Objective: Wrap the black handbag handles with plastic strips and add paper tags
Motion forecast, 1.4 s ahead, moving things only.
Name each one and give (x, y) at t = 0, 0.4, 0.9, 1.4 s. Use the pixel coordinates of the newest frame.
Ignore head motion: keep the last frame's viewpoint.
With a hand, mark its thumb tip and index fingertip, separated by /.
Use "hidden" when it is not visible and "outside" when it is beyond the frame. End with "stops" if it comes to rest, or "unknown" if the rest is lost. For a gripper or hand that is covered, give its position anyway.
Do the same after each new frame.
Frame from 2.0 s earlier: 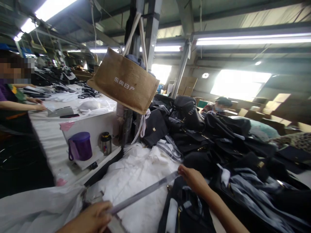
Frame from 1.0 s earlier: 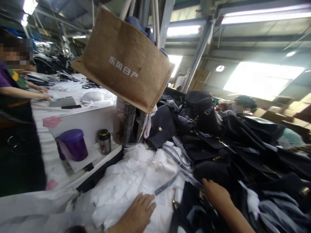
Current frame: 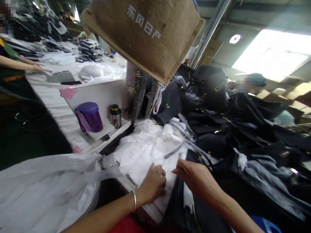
translucent plastic strap sleeve: hidden hidden (161, 174) (160, 191)
left hand: (165, 193)/(166, 187) (162, 174)/(163, 180) (160, 170)/(165, 173) (158, 177)/(168, 172)
right hand: (176, 170)/(181, 174) (181, 180)/(179, 180) (166, 173)/(166, 175) (162, 212)/(162, 209)

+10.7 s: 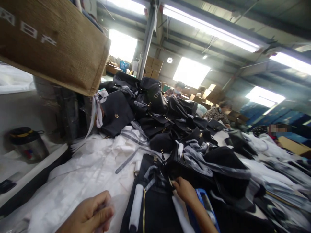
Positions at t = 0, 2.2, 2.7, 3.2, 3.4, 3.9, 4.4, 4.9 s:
black handbag with straps: (153, 201) (160, 192) (154, 183) (145, 186) (155, 193) outside outside outside
translucent plastic strap sleeve: hidden hidden (122, 190) (99, 223) (89, 230) outside outside outside
right hand: (175, 181)/(176, 183) (160, 164)/(158, 164) (145, 214)/(140, 209) (131, 198)/(128, 179) (94, 205)/(107, 167) (95, 196)/(105, 190) (90, 228)/outside (93, 224)/(95, 232)

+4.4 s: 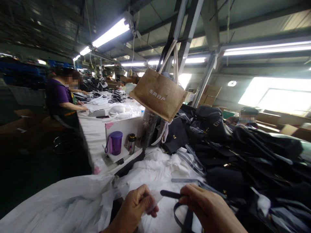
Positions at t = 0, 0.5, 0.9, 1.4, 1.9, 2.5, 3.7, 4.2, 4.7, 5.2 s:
black handbag with straps: (194, 220) (194, 228) outside outside (209, 228) outside outside outside outside (217, 212)
translucent plastic strap sleeve: (153, 203) (154, 210) (158, 213) (150, 214) (157, 204) (159, 205) (212, 195) (208, 197) (188, 201) (196, 219)
left hand: (156, 194)/(153, 204) (155, 204)/(149, 213) (157, 207)/(157, 220) (155, 207)/(151, 224) (160, 201)/(161, 213) (173, 181)/(170, 189) unknown
right hand: (182, 196)/(185, 205) (179, 198)/(180, 204) (178, 210)/(177, 218) (186, 217)/(183, 213) (191, 206)/(193, 215) (183, 187)/(181, 181) (230, 194)/(231, 190) (239, 188)/(238, 192) (209, 203)/(213, 208) (202, 220)/(201, 220)

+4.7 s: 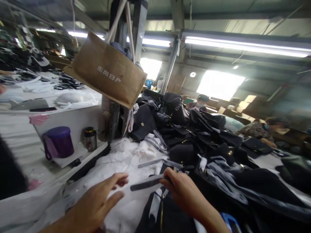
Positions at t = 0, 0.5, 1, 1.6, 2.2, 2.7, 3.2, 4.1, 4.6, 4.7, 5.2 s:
black handbag with straps: (170, 214) (170, 183) (163, 193) (170, 190) (167, 184) (163, 183) (165, 184) (176, 173) (175, 215) (172, 216) (170, 215)
translucent plastic strap sleeve: (155, 162) (155, 162) (155, 162) (155, 163) (153, 159) (129, 163) (121, 174) hidden hidden hidden hidden
translucent plastic strap sleeve: (143, 185) (152, 197) (149, 183) (140, 178) (142, 171) (152, 165) (156, 166) (153, 177) (139, 163) (139, 162) (137, 175)
left hand: (126, 196)/(130, 180) (158, 188)/(154, 193) (158, 174)/(158, 181) (146, 171)/(143, 178) (146, 167)/(146, 170) (155, 164)/(157, 164) (160, 165)/(160, 165) unknown
right hand: (162, 181)/(164, 183) (158, 194)/(158, 194) (153, 168)/(153, 177) (178, 162)/(178, 160) (175, 163)/(176, 163) (167, 163)/(166, 166) (165, 166)/(165, 169) (154, 173)/(157, 173) (162, 168)/(162, 159) (165, 167)/(163, 159) (158, 170)/(152, 171)

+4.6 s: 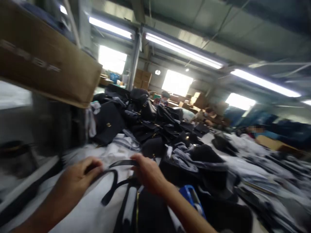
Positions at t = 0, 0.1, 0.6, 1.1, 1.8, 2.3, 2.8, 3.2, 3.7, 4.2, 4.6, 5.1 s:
black handbag with straps: (146, 210) (142, 214) (141, 213) (142, 226) (143, 222) (143, 213) (143, 198) (145, 201) (146, 203) (147, 203) (146, 203) (147, 189)
translucent plastic strap sleeve: (102, 173) (102, 172) (100, 188) outside (109, 219) (118, 184) (124, 173) (132, 168) (129, 162) (131, 163) (112, 191) (110, 189)
left hand: (105, 169)/(102, 171) (100, 167)/(100, 170) (106, 180)/(106, 184) (112, 216)/(106, 217) (121, 194)/(120, 196) (119, 176)/(121, 178) (122, 168)/(125, 168) (129, 167)/(130, 169) (127, 157)/(128, 158) (131, 156)/(131, 159) (128, 152)/(128, 154) (133, 153)/(133, 155)
right hand: (131, 169)/(131, 160) (134, 167)/(131, 160) (127, 173)/(120, 176) (128, 196)/(127, 195) (133, 190)/(130, 195) (138, 176)/(136, 171) unknown

